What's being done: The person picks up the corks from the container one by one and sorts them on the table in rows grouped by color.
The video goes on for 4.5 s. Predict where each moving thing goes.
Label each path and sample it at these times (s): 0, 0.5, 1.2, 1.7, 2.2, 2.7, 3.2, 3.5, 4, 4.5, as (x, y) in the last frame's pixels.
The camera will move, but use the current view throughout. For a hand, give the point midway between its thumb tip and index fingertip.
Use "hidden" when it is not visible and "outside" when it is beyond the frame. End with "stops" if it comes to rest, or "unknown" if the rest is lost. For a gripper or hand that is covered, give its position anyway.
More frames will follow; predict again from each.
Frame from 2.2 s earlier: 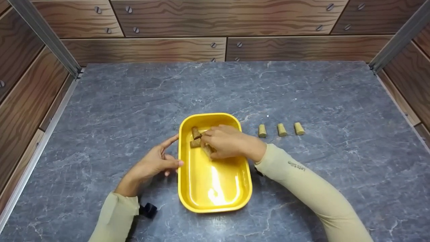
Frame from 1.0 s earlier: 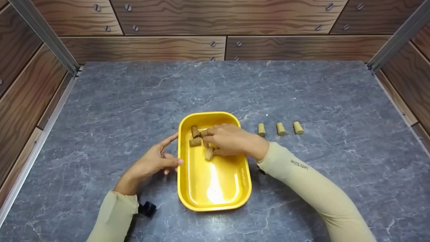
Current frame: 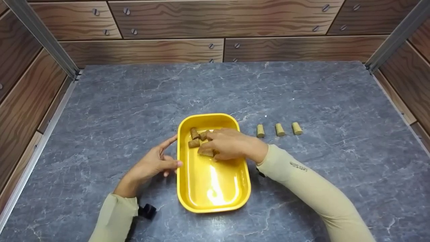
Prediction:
light tan cork: (208, 153) (209, 151) (207, 147) (228, 137) (264, 124) (298, 120) (321, 114) (320, 120) (316, 128) (313, 127)
right hand: (213, 158) (212, 154) (211, 150) (233, 140) (266, 128) (300, 124) (322, 117) (320, 123) (317, 129) (313, 129)

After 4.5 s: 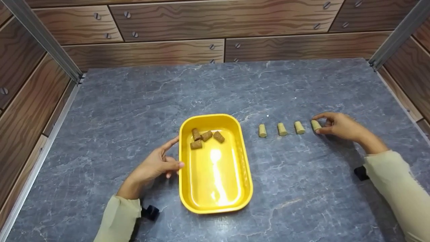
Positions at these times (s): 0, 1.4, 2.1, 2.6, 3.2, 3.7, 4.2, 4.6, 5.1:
dark brown cork: (196, 145) (196, 145) (196, 145) (196, 145) (197, 145) (197, 145) (198, 145) (200, 145) (206, 139)
right hand: (316, 128) (262, 121) (213, 136) (207, 145) (203, 147) (200, 149) (201, 150) (203, 149) (215, 143)

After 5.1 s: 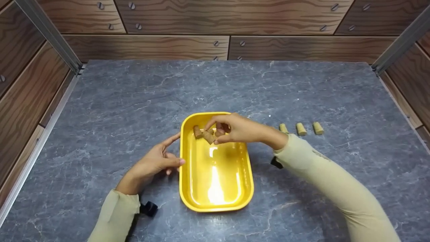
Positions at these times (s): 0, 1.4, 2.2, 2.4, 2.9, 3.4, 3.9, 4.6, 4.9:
dark brown cork: (208, 137) (274, 156) (270, 164) (269, 164) (268, 165) (263, 167) stops
right hand: (216, 141) (279, 158) (275, 167) (275, 168) (276, 165) (276, 144) (253, 133) (227, 132) (223, 136)

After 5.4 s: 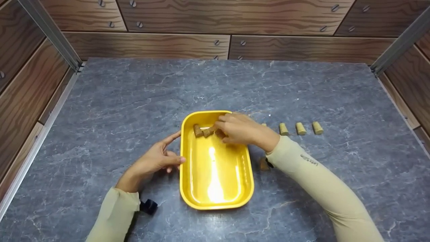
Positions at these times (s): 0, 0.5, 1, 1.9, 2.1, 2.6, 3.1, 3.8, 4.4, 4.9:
dark brown cork: (220, 134) (220, 134) (218, 140) (214, 147) (215, 148) (213, 151) (213, 150) (213, 151) (215, 148) (225, 145)
right hand: (226, 137) (225, 135) (223, 142) (221, 147) (220, 148) (222, 153) (224, 155) (219, 154) (220, 150) (231, 149)

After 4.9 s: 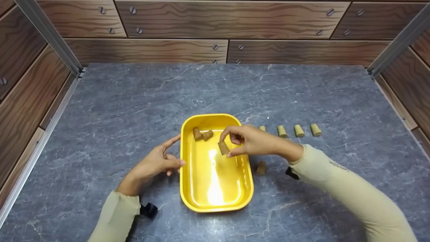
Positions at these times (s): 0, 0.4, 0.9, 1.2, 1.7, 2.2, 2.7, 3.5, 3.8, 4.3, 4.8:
dark brown cork: (224, 148) (246, 145) (273, 145) (282, 151) (289, 161) (289, 165) (288, 165) hidden hidden hidden hidden
right hand: (230, 152) (251, 149) (277, 150) (286, 156) (292, 165) (292, 168) (292, 167) (270, 168) (268, 169) (268, 170) (273, 167)

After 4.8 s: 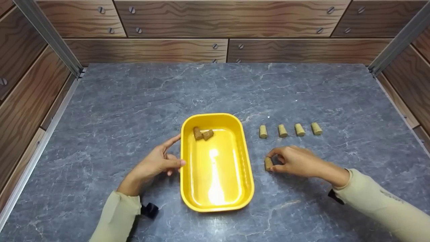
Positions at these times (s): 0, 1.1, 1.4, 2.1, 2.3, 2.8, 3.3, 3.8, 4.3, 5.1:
dark brown cork: (208, 134) (208, 134) (208, 134) (208, 134) (207, 135) (208, 135) (207, 138) (206, 150) (206, 149) (215, 144)
right hand: (274, 166) (251, 139) (234, 133) (211, 138) (211, 139) (212, 140) (213, 144) (212, 156) (212, 152) (221, 147)

